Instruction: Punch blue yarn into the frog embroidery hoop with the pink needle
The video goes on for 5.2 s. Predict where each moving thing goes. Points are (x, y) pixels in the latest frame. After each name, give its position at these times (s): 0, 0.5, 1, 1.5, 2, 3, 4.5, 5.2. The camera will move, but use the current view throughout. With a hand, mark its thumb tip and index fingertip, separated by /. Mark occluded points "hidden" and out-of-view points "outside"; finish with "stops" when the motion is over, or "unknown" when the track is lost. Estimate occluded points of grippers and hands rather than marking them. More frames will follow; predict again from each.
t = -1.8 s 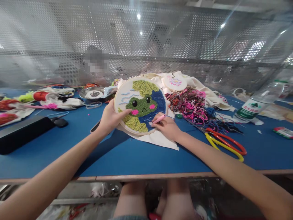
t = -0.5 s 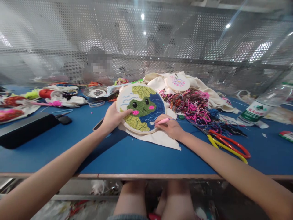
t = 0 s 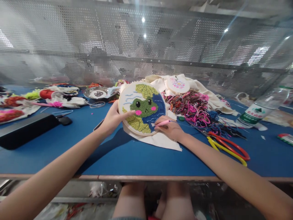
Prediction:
frog embroidery hoop with fabric: (143, 108) (144, 111) (147, 116) (148, 114) (155, 113) stops
pink punch needle: (162, 123) (162, 123) (166, 124) (163, 123) (166, 121) (168, 120) (169, 120) (168, 123)
left hand: (135, 112)/(130, 100) (140, 119)/(140, 111) (138, 120)/(141, 116) (144, 123)/(146, 116) (145, 128)/(148, 118) stops

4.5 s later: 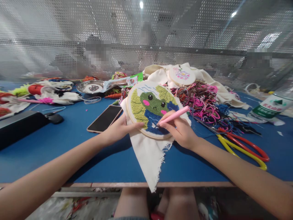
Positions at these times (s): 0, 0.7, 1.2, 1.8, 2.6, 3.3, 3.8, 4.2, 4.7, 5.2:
pink punch needle: (174, 116) (172, 119) (173, 119) (175, 118) (173, 118) (165, 124) (176, 112) (173, 114) (176, 112) (178, 112)
right hand: (162, 123)/(161, 124) (160, 127)/(158, 127) (160, 127)/(159, 126) (161, 125)/(159, 124) (159, 124)/(159, 126) (153, 128)/(155, 130) (161, 120)/(162, 119) (158, 122)/(160, 122) (162, 119)/(163, 118) (163, 118)/(164, 116)

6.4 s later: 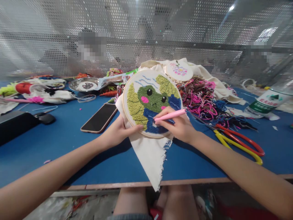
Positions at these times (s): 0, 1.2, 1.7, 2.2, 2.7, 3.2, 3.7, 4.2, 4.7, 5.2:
pink punch needle: (171, 116) (163, 119) (175, 110) (170, 113) (177, 110) (173, 111) (173, 111) (174, 110) (165, 123) (177, 112)
left hand: (145, 126)/(145, 116) (146, 125)/(146, 117) (145, 124)/(144, 113) (145, 123)/(144, 111) (145, 123)/(144, 112) (145, 124)/(144, 112) (144, 124)/(144, 112) (145, 124)/(143, 113) (145, 124)/(144, 112) (143, 123)/(143, 110)
right hand: (158, 122)/(156, 122) (153, 124)/(153, 124) (161, 118)/(162, 119) (157, 120)/(157, 122) (163, 116)/(163, 118) (161, 119)/(161, 121) (162, 118)/(162, 120) (163, 118)/(162, 120) (157, 126)/(156, 127) (165, 118)/(163, 121)

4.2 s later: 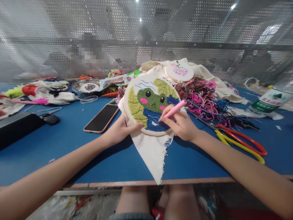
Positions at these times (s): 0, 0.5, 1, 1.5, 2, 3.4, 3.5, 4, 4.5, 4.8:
pink punch needle: (174, 110) (165, 123) (177, 112) (173, 118) (179, 108) (177, 108) (177, 108) (171, 118) (169, 118) (172, 115)
right hand: (163, 118)/(163, 120) (158, 126)/(156, 127) (165, 118)/(164, 121) (162, 123)/(161, 123) (166, 116)/(166, 118) (166, 117)/(165, 119) (165, 118)/(165, 119) (161, 124)/(160, 123) (157, 125)/(159, 125) (161, 122)/(161, 122)

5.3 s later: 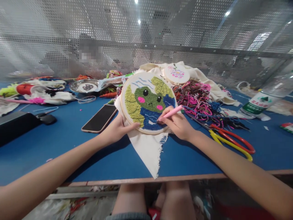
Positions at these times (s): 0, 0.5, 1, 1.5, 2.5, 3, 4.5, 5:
pink punch needle: (172, 112) (174, 110) (170, 119) (168, 113) (168, 113) (175, 108) (171, 109) (172, 107)
right hand: (162, 119)/(162, 121) (164, 116)/(164, 118) (161, 125)/(161, 125) (159, 119)/(159, 120) (159, 120)/(157, 117) (164, 114)/(163, 115) stops

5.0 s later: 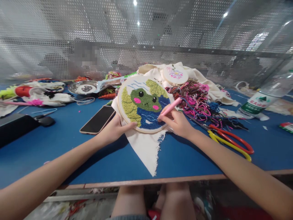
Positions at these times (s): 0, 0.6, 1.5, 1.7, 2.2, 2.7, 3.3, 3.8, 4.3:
pink punch needle: (171, 108) (168, 110) (166, 118) (166, 115) (171, 111) (170, 112) (169, 112) (170, 112) (172, 111)
right hand: (160, 117)/(161, 117) (157, 120)/(159, 119) (155, 124)/(154, 122) (158, 121)/(158, 123) (161, 117)/(160, 120) (160, 118)/(159, 121) (156, 121)/(159, 121) (159, 119)/(159, 120) (160, 117)/(160, 119)

